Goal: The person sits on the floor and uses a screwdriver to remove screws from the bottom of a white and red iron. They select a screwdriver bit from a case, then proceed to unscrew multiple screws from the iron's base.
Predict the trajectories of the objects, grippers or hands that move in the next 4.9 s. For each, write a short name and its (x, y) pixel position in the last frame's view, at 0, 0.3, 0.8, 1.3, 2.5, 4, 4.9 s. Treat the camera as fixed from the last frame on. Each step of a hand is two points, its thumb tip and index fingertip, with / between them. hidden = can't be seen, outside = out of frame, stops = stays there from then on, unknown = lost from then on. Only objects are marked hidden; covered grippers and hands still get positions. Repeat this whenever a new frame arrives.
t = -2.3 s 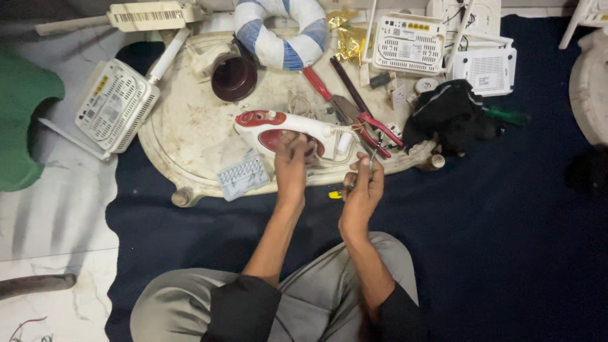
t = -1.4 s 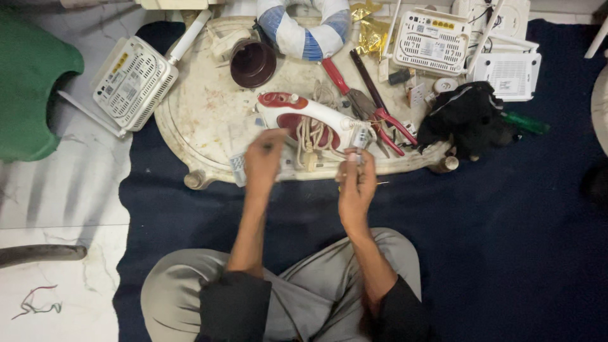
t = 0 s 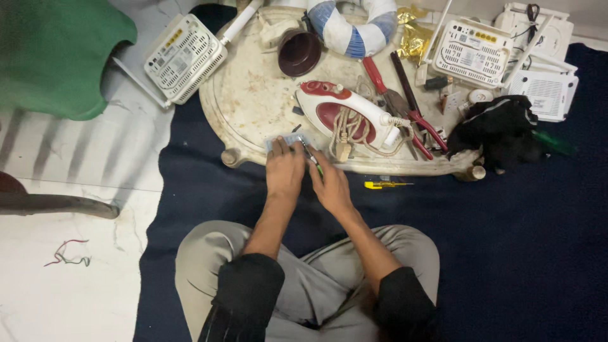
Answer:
green-handled screwdriver: (313, 158) (314, 161) (324, 156) (325, 157) (394, 161) (370, 174) (393, 152)
clear blue screwdriver bit case: (284, 144) (288, 145) (295, 149) (255, 114) (249, 117) stops
left hand: (297, 157)/(291, 147) (298, 159)/(293, 149) (291, 168)/(287, 137) (272, 127)/(248, 118) (342, 126)/(342, 120) (334, 149)/(334, 123) (313, 144)/(323, 128)
right hand: (311, 164)/(311, 147) (312, 166)/(312, 150) (322, 160)/(317, 153) (322, 161)/(316, 152) (388, 149)/(383, 154) (361, 150)/(375, 146) (355, 150)/(381, 132)

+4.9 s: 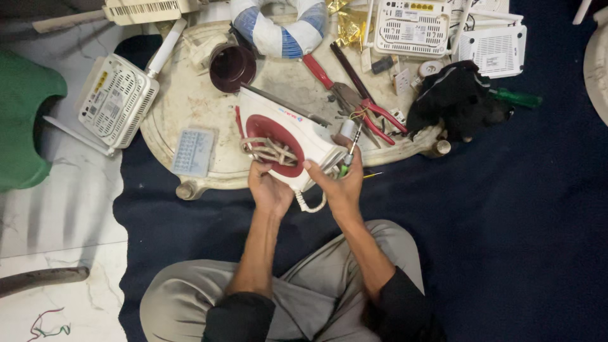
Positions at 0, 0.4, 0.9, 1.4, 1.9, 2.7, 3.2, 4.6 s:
white and red clothes iron: (290, 138) (289, 139) (291, 137) (286, 138) (282, 132) (268, 141) (268, 139) (255, 130)
green-handled screwdriver: (349, 157) (336, 159) (333, 158) (337, 161) (324, 155) (313, 163) (308, 178) (303, 170)
left hand: (268, 164)/(275, 144) (278, 163)/(293, 157) (263, 164)/(274, 164) (259, 150)/(269, 156) (263, 142)/(260, 139) (242, 141)/(265, 139) (258, 151)/(269, 144) (264, 151)/(268, 140)
right hand: (306, 165)/(334, 137) (289, 180)/(325, 143) (288, 178)/(322, 136) (326, 156)/(320, 132) (313, 160)/(325, 123) (306, 169)/(302, 143) (293, 177)/(292, 150) (294, 179)/(300, 160)

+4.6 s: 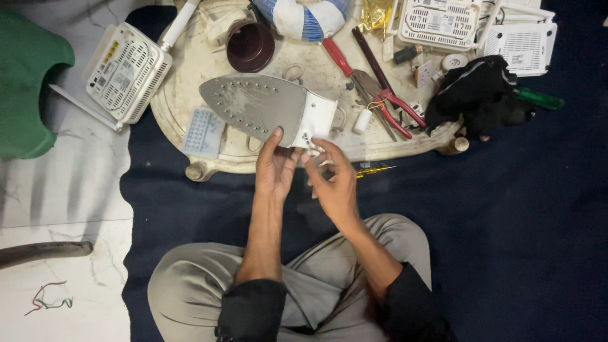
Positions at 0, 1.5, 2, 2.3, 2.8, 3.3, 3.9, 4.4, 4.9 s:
white and red clothes iron: (269, 110) (269, 129) stops
green-handled screwdriver: (316, 156) (299, 170) (306, 158) (304, 158) (304, 158) (305, 157) (302, 164) stops
left hand: (277, 133)/(280, 122) (281, 146)/(288, 155) (305, 159)/(296, 159) (307, 167)/(298, 155) stops
right hand: (307, 164)/(314, 144) (310, 155)/(300, 156) (314, 151)/(304, 148) (310, 150)/(299, 148) (310, 147)/(299, 145) (308, 146)/(307, 142) (299, 147)/(299, 120) stops

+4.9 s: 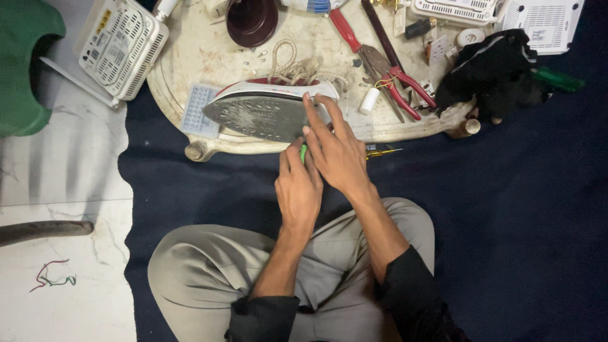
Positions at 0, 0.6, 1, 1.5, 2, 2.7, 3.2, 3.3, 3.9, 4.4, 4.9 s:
left hand: (312, 153)/(301, 139) (312, 151)/(301, 139) (312, 149)/(301, 138) (313, 149)/(303, 137) (314, 151)/(306, 136) (317, 149)/(305, 140) (313, 151)/(300, 147) (317, 152)/(299, 152) (308, 149)/(297, 158) (298, 144)/(299, 155) (310, 146)/(298, 149)
right hand: (305, 132)/(306, 96) (327, 124)/(340, 92) (328, 125)/(342, 92) (331, 124)/(338, 93) (327, 125)/(333, 95) (329, 119)/(331, 98) stops

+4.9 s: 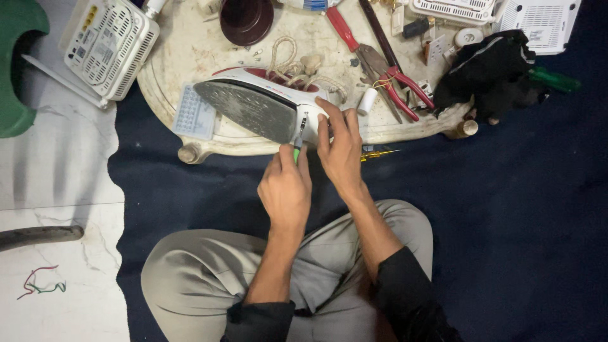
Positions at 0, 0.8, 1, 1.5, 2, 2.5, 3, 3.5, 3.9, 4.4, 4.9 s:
white and red clothes iron: (262, 105) (261, 107) (261, 106) (261, 104) (261, 103) (261, 98) (258, 97) (259, 96) stops
green-handled screwdriver: (298, 143) (296, 143) (291, 148) (295, 142) (291, 140) (289, 135) (288, 137) (292, 134) (292, 128) (293, 127) (287, 132)
left hand: (303, 148)/(291, 152) (294, 145)/(294, 160) (295, 145)/(287, 156) (300, 145)/(291, 150) (293, 140)/(286, 148) (287, 136)/(290, 148) (294, 140)/(283, 146) (299, 142)/(284, 139) (287, 150)/(284, 124) (285, 148)/(284, 139) (292, 135)/(280, 140)
right hand: (323, 117)/(320, 99) (324, 120)/(317, 103) (323, 119)/(318, 101) (321, 116)/(318, 98) (324, 118)/(317, 99) (322, 119)/(316, 99) (322, 120)/(316, 98) (320, 117)/(316, 98) (312, 115)/(319, 96) (307, 112)/(311, 86) (313, 112)/(310, 91)

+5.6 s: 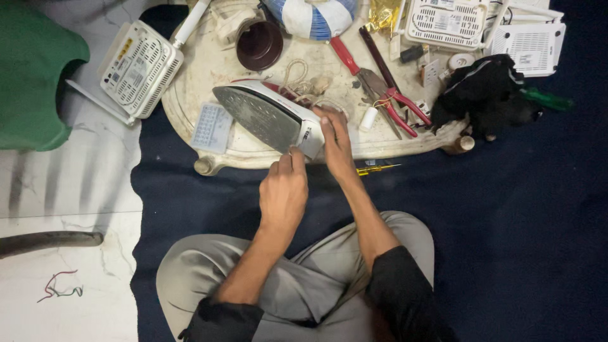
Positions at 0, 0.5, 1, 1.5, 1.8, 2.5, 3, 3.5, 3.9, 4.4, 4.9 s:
left hand: (297, 166)/(293, 152) (301, 164)/(295, 163) (310, 159)/(299, 159) (298, 156)/(296, 163) (291, 152)/(290, 162) (295, 167)/(294, 158) (298, 166)/(293, 159) (294, 154)/(288, 163) (292, 153)/(288, 163) (303, 162)/(291, 164) (303, 163)/(294, 165)

